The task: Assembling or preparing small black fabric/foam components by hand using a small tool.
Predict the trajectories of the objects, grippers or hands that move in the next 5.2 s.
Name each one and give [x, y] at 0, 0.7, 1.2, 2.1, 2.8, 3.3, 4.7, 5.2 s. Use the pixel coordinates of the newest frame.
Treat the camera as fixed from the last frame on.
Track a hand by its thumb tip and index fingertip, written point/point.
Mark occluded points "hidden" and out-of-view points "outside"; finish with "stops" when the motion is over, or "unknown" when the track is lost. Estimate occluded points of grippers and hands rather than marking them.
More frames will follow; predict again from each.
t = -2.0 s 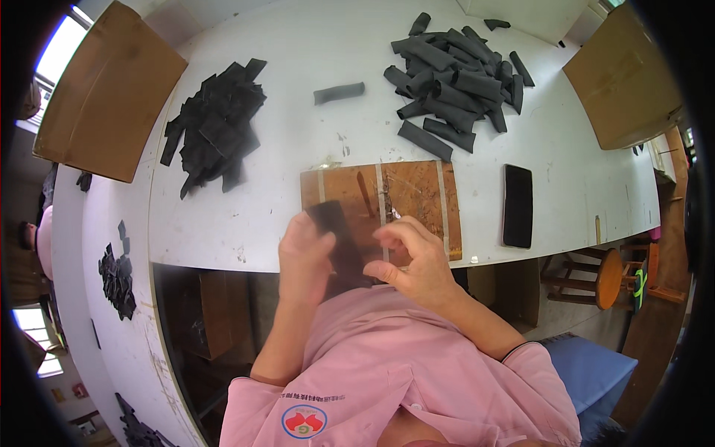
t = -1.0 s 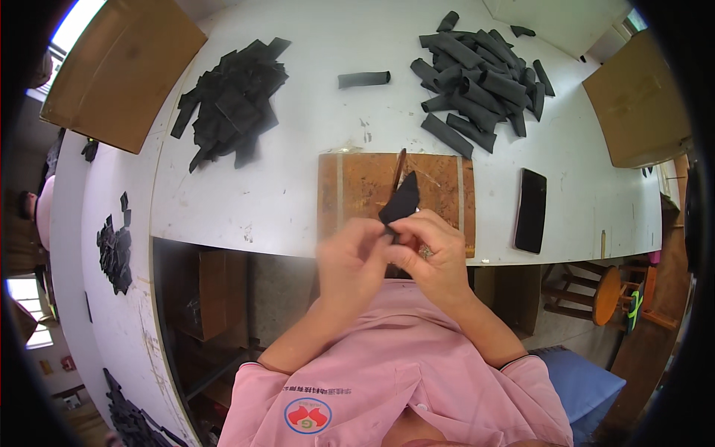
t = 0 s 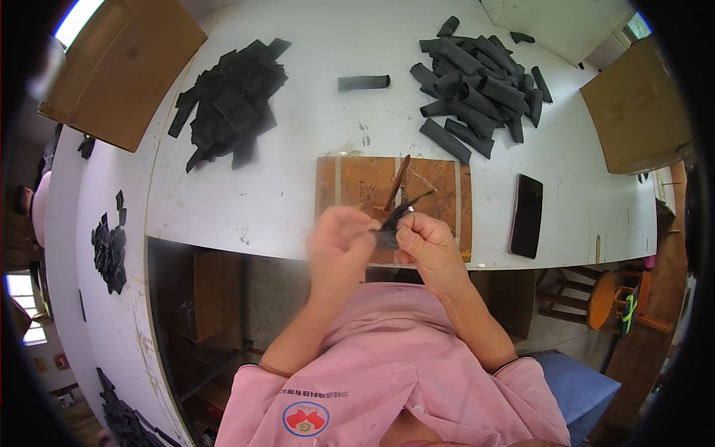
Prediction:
black fabric sleeve: [392, 225] [397, 220] [387, 173] [405, 191] [391, 179] [381, 168] [406, 183] [390, 181]
left hand: [370, 232]/[364, 214] [386, 226]/[386, 214] [350, 160]/[387, 124] [391, 195]/[383, 159] [375, 187]/[374, 163] [364, 176]/[365, 172] [398, 171]/[397, 155] [361, 160]/[367, 158]
right hand: [396, 230]/[397, 242] [405, 231]/[417, 231] [413, 150]/[417, 175] [407, 160]/[405, 180] [394, 164]/[395, 181] [393, 196]/[411, 185] [393, 195]/[409, 190] [391, 205]/[398, 204]

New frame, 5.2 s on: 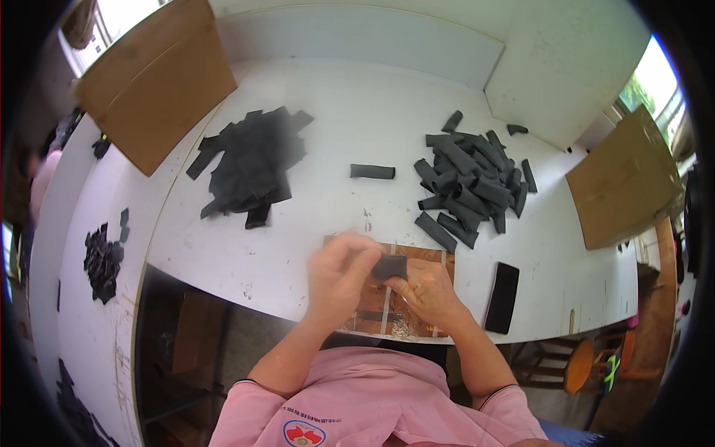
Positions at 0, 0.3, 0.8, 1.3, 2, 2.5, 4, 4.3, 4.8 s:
black fabric sleeve: [390, 267] [493, 173] hidden hidden hidden hidden hidden hidden hidden
bunch of flat black fabric pieces: hidden hidden [258, 171] [337, 230] [346, 253] stops
black fabric sleeve: hidden hidden hidden hidden [362, 307] [385, 324] [389, 302] [381, 302] [402, 308]
left hand: [371, 251]/[376, 249] [349, 224]/[348, 222] [269, 177]/[264, 176] [335, 262]/[332, 247] [332, 304]/[336, 299] [361, 320]/[355, 313] [389, 330]/[387, 314] [371, 318]/[373, 301] [386, 322]/[388, 305]
right hand: [387, 286]/[393, 285] [481, 187]/[462, 217] [418, 238]/[425, 240] [421, 231]/[425, 237] [414, 297]/[408, 299] [393, 328]/[401, 324] [394, 327]/[394, 327] [394, 316]/[395, 324] [409, 321]/[410, 323]

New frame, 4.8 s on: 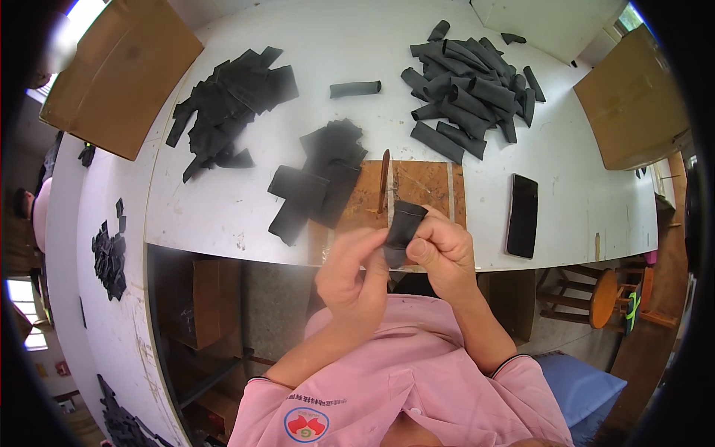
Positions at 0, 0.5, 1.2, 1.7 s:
black fabric sleeve: [401, 232] [397, 255] [386, 193] [369, 173]
left hand: [385, 253]/[384, 230] [382, 265]/[379, 228] [377, 197]/[370, 173] [335, 160]/[370, 120]
right hand: [411, 247]/[413, 251] [405, 226]/[399, 240] [397, 163]/[409, 179] [381, 127]/[389, 163]

